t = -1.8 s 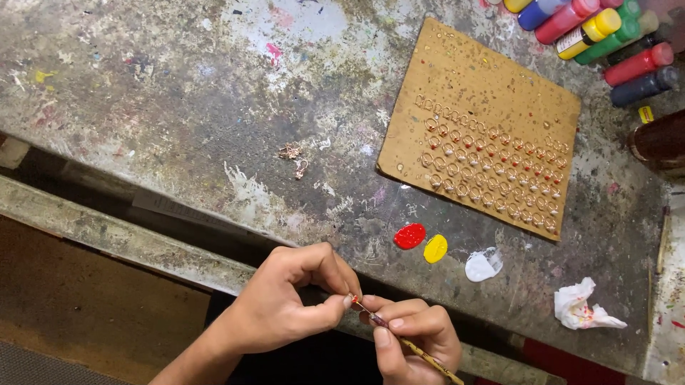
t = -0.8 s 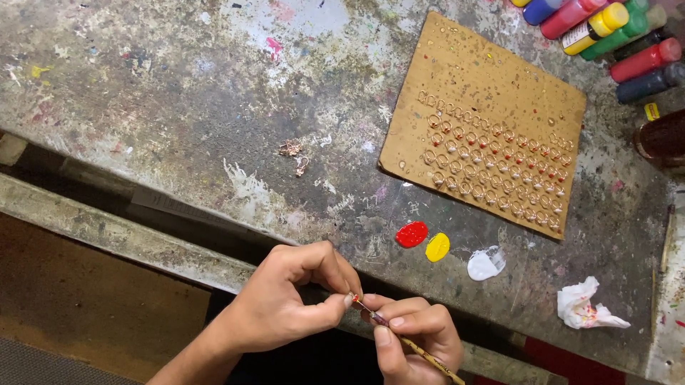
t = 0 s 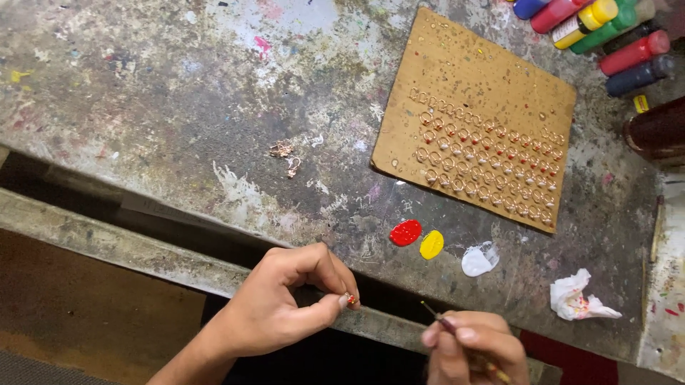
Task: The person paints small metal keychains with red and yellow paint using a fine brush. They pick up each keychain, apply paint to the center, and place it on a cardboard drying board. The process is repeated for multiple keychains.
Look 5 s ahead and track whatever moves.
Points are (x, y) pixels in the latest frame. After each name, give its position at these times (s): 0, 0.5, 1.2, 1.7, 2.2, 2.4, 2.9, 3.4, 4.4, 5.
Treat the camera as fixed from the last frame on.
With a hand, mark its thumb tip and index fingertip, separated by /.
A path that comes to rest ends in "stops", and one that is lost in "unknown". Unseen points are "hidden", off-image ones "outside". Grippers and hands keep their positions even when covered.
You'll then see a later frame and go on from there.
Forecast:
fine paintbrush: (467, 344) (499, 299) (499, 298) (423, 339) (413, 332) (413, 332) (413, 332) (413, 333) (413, 334) (531, 371)
right hand: (448, 332)/(459, 338) (470, 276)/(470, 278) (471, 272)/(473, 275) (394, 328)/(407, 329) (385, 321)/(396, 324) stops

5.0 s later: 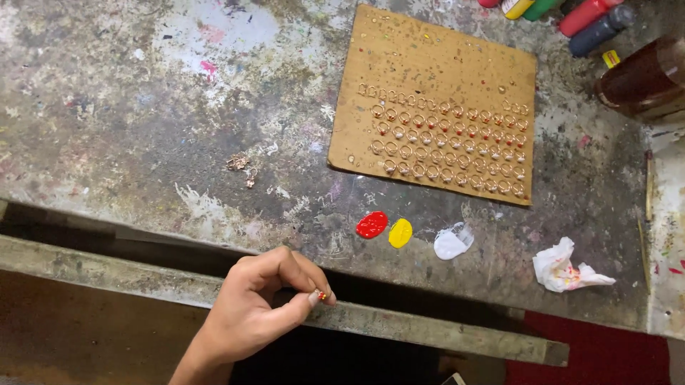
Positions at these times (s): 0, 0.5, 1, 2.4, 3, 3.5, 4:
fine paintbrush: (507, 351) (619, 373) (616, 342) (632, 371) (631, 359) (590, 328) (544, 314)
small metal keychain with red paint: (321, 296) (329, 306) (417, 105) hidden hidden hidden hidden
left hand: (315, 296)/(304, 298) (323, 302)/(319, 301) (414, 107)/(416, 110) (502, 103)/(501, 103) (523, 78)/(514, 87) (246, 196)/(252, 173) (281, 207)/(290, 190)

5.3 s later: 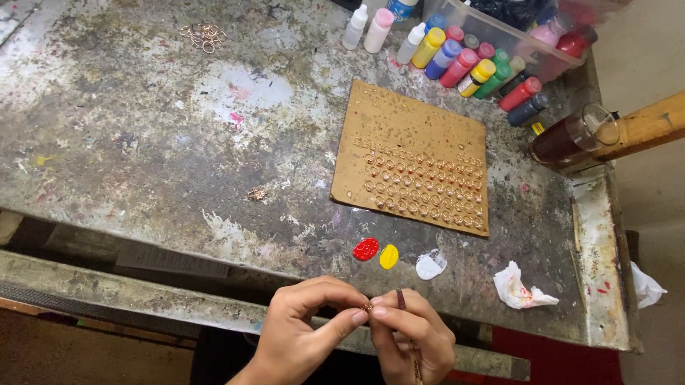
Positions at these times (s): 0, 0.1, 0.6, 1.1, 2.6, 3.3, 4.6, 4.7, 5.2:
fine paintbrush: (411, 340) (407, 343) (402, 338) (408, 342) hidden (373, 337) (389, 331) (390, 334) (384, 343)
small metal keychain: (367, 307) (365, 308) (366, 314) (367, 314) (326, 241) stops
small metal keychain: hidden hidden hidden hidden (268, 193) (321, 299) (336, 313) stops
left hand: (368, 314)/(366, 310) (364, 314)/(363, 311) (364, 322)/(360, 316) (360, 320)/(359, 318) (267, 206)/(268, 185) (309, 306)/(313, 299) (326, 315)/(330, 309) (328, 318)/(331, 310) (326, 320)/(327, 317)
right hand: (372, 314)/(376, 313) (366, 315)/(373, 313) (363, 311)/(368, 311) (369, 313)/(375, 317) (438, 348)/(396, 331) (317, 304)/(317, 289) (342, 314)/(336, 309) (341, 315)/(335, 308) (335, 320)/(335, 314)

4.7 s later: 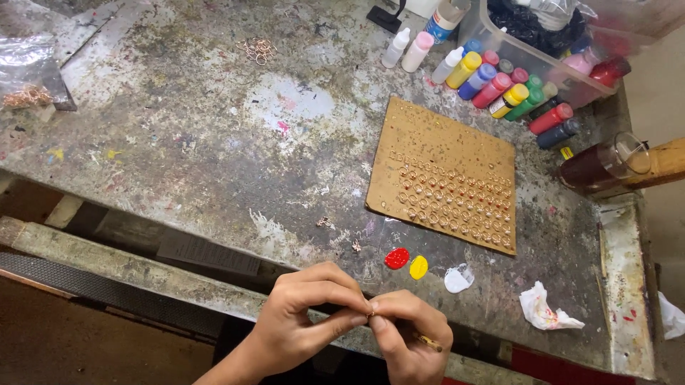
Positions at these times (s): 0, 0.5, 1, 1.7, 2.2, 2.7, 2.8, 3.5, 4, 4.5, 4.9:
fine paintbrush: (422, 338) (416, 345) (415, 332) (376, 300) (395, 291) (417, 321) (414, 335) (441, 347) (442, 351) (454, 361) (450, 347)
small metal keychain: (369, 314) (369, 319) (362, 316) (340, 270) (326, 241) stops
small metal keychain: (324, 222) (324, 222) (324, 222) (324, 222) (330, 222) (364, 280) (375, 299) (392, 324) (396, 334) (404, 335) (399, 330)
left hand: (367, 317)/(370, 309) (365, 318)/(365, 316) (362, 321)/(355, 316) (324, 259)/(318, 256) (325, 224)/(322, 216) (357, 273)/(357, 269) (367, 300)/(366, 300) (389, 332)/(389, 318) (394, 337)/(388, 329) (398, 342)/(396, 331) (391, 336)/(386, 330)
right hand: (375, 315)/(369, 309) (369, 320)/(370, 315) (368, 310)/(369, 307) (340, 268)/(339, 263) (362, 263)/(361, 250) (359, 293)/(373, 258) (359, 305)/(364, 285) (389, 322)/(386, 318) (392, 338)/(389, 332) (397, 338)/(393, 331) (394, 333)/(395, 329)

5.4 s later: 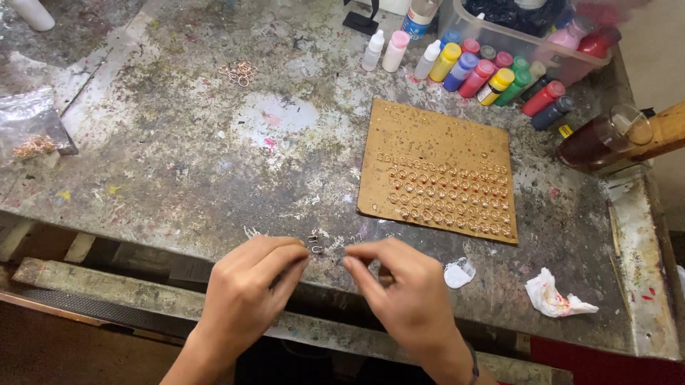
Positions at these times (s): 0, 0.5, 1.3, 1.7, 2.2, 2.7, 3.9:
fine paintbrush: (460, 354) (480, 364) (491, 317) (479, 302) (475, 299) (473, 297) (419, 347)
left hand: (308, 260)/(307, 256) (313, 244)/(313, 235) (366, 318)/(374, 318) (361, 318)/(364, 312) (358, 315)/(358, 313) (363, 313)/(363, 314) (363, 317)/(351, 318)
right hand: (345, 264)/(344, 256) (452, 330)/(418, 319) (474, 305)/(478, 304) (468, 296)/(472, 291) (459, 291)/(461, 291) (458, 289)/(461, 289) (392, 338)/(402, 338)

